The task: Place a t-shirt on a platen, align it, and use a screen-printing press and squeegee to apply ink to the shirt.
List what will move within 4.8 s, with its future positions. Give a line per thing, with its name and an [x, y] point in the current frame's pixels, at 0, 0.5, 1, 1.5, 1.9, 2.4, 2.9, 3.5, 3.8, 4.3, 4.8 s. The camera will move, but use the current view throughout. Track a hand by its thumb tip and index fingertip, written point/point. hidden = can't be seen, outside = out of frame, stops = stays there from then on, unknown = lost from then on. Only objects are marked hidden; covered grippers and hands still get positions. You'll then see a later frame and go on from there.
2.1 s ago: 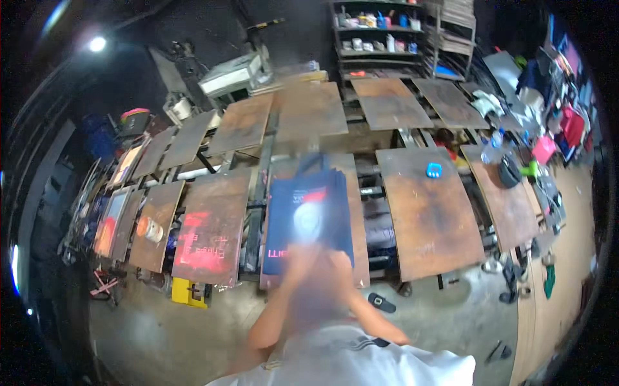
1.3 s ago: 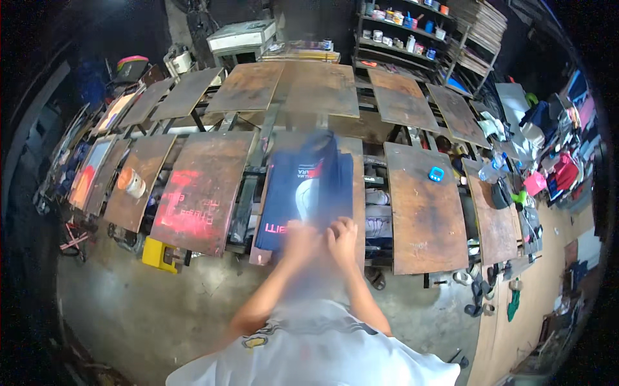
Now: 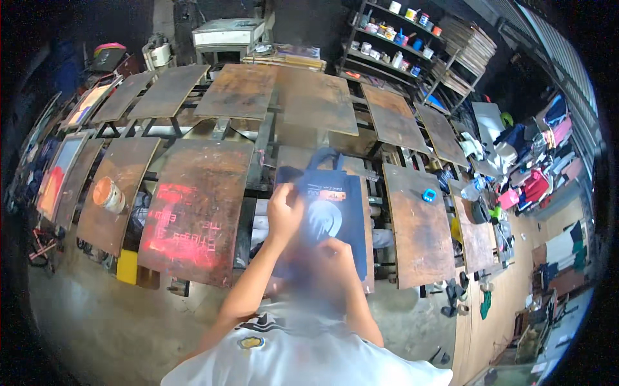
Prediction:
navy printed tote bag: [300, 222] [329, 223] [364, 243] [368, 291] [363, 281] [337, 266] [308, 237] [348, 235] [368, 247] [375, 254] [361, 227]
left hand: [298, 193]/[294, 187] [342, 239]/[346, 234] [377, 271]/[386, 265] [395, 288]/[397, 287] [391, 282]/[390, 280] [353, 259]/[350, 252] [253, 220]/[244, 212] [279, 204]/[289, 200] [299, 234]/[307, 220] [321, 226]/[326, 212] [313, 195]/[314, 186]
right hand: [320, 252]/[319, 247] [352, 257]/[360, 241] [385, 273]/[389, 267] [398, 291]/[400, 287] [393, 287]/[392, 285] [360, 260]/[368, 253] [353, 231]/[347, 222] [433, 233]/[426, 215] [437, 249]/[429, 233] [436, 244]/[431, 231] [403, 234]/[395, 228]

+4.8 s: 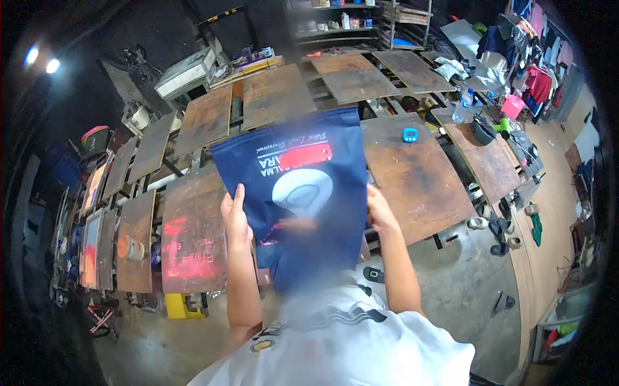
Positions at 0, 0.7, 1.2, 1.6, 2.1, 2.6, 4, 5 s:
navy printed tote bag: [302, 198] [298, 193] [305, 203] [314, 209] [298, 209] [305, 215] [315, 200] [335, 191]
left hand: [240, 186]/[244, 177] [261, 176]/[258, 175] [326, 230]/[313, 230] [317, 213]/[308, 194] [296, 208]/[297, 201] [299, 209]/[301, 208] [308, 208]/[304, 195] [328, 177]/[322, 175]
right hand: [357, 188]/[349, 185] [376, 160]/[380, 154] [335, 192]/[338, 182] [330, 198]/[330, 188] [311, 209]/[308, 201] [314, 214]/[309, 205] [314, 209]/[319, 201] [353, 184]/[355, 183]

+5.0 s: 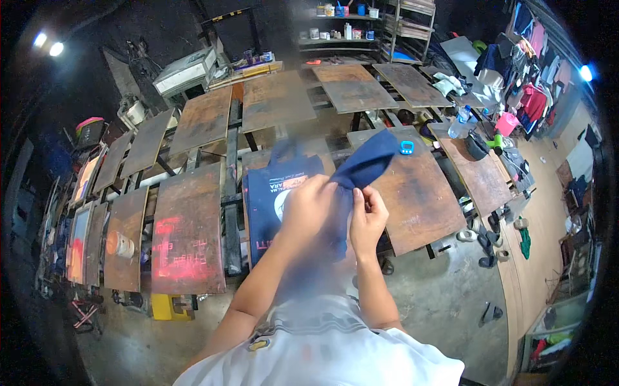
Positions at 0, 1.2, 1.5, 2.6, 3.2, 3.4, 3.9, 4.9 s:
navy printed tote bag: [339, 198] [247, 220] [231, 221] [292, 209] [280, 221] [279, 220] [277, 214] [272, 203]
left hand: [334, 184]/[327, 182] [248, 225]/[251, 229] [226, 227]/[234, 238] [312, 208]/[309, 201] [276, 217]/[277, 212] [274, 218]/[276, 213] [276, 212]/[278, 211] [296, 222]/[294, 213]
right hand: [356, 191]/[357, 191] [252, 227]/[264, 216] [240, 233]/[244, 228] [317, 232]/[321, 229] [296, 226]/[300, 224] [294, 226]/[298, 223] [293, 222]/[298, 218] [301, 208]/[313, 214]

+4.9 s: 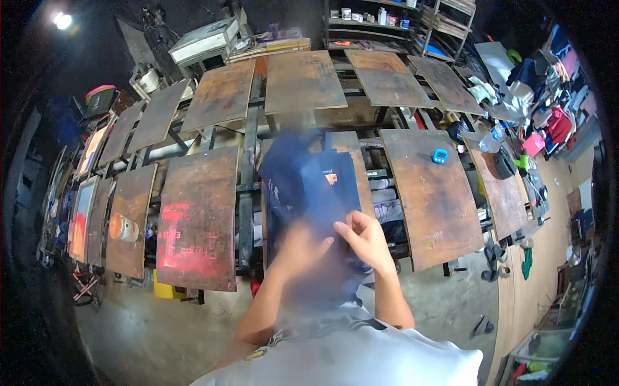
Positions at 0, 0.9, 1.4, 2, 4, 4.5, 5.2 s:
navy printed tote bag: [302, 214] [320, 247] [324, 254] [328, 259] [288, 196] [285, 221] [294, 199]
left hand: [327, 238]/[325, 228] [306, 220]/[298, 216] [316, 230]/[313, 224] [319, 230]/[319, 225] [272, 190]/[263, 176] [283, 199]/[270, 186] [241, 204]/[255, 178]
right hand: [336, 225]/[348, 233] [327, 239]/[328, 237] [333, 230]/[333, 227] [333, 231]/[335, 225] [344, 240]/[346, 228] [313, 263]/[309, 256] [376, 213]/[375, 201]

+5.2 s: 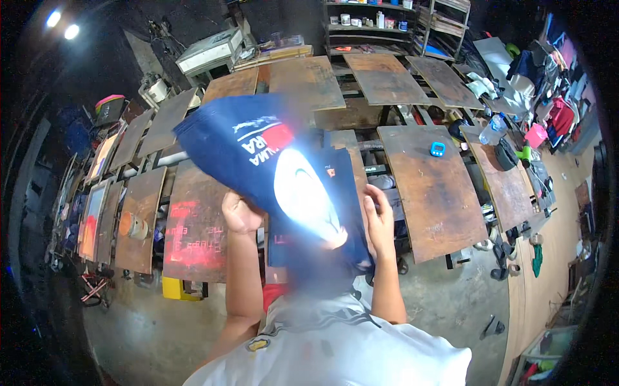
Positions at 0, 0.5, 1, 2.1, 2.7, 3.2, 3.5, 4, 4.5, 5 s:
navy printed tote bag: [285, 183] [314, 220] [300, 228] [268, 260] [272, 244] [273, 240] [283, 240] [288, 244] [286, 250] [279, 243]
left hand: [238, 187]/[250, 164] [246, 207]/[236, 199] [301, 232]/[294, 216] [252, 235]/[243, 223] [289, 258]/[289, 242] [281, 252]/[276, 239] [291, 245]/[293, 239] [300, 249]/[299, 247] [294, 254]/[293, 248] [286, 261]/[282, 257]
right hand: [367, 197]/[367, 187] [347, 210]/[350, 203] [311, 252]/[314, 249] [283, 293]/[292, 291] [286, 257]/[290, 239] [297, 244]/[298, 239] [302, 248]/[303, 244] [307, 255]/[309, 251] [302, 260]/[304, 260] [297, 252]/[306, 245]

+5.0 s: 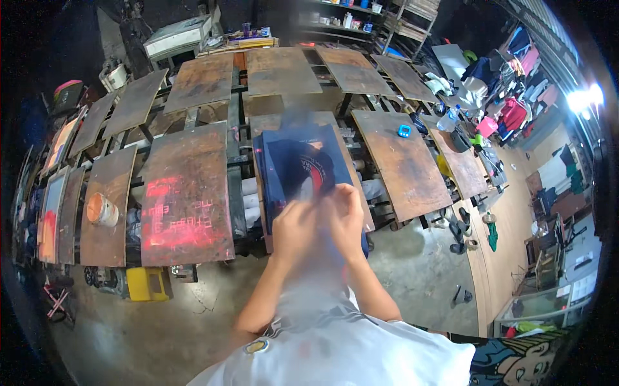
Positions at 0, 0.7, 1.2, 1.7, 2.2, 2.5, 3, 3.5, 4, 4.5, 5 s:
navy printed tote bag: [308, 193] [293, 204] [296, 191] [296, 193] [296, 181] [310, 175] [333, 182] [323, 179] [313, 181] [307, 182] [299, 180]
left hand: [314, 211]/[309, 207] [310, 205]/[308, 203] [295, 194]/[293, 196] [300, 201]/[295, 202] [299, 197]/[296, 204] [318, 213]/[312, 214] [323, 202]/[319, 207] [321, 204]/[315, 210] [304, 200]/[310, 205] [302, 215]/[301, 223] [292, 202]/[296, 212]
right hand: [328, 198]/[336, 191] [322, 208]/[314, 207] [314, 216]/[317, 206] [314, 216]/[318, 213] [317, 205]/[318, 210] [331, 201]/[327, 206] [338, 213]/[337, 209] [325, 210]/[324, 213] [317, 198]/[313, 198] [309, 206]/[315, 214] [309, 207]/[310, 214]

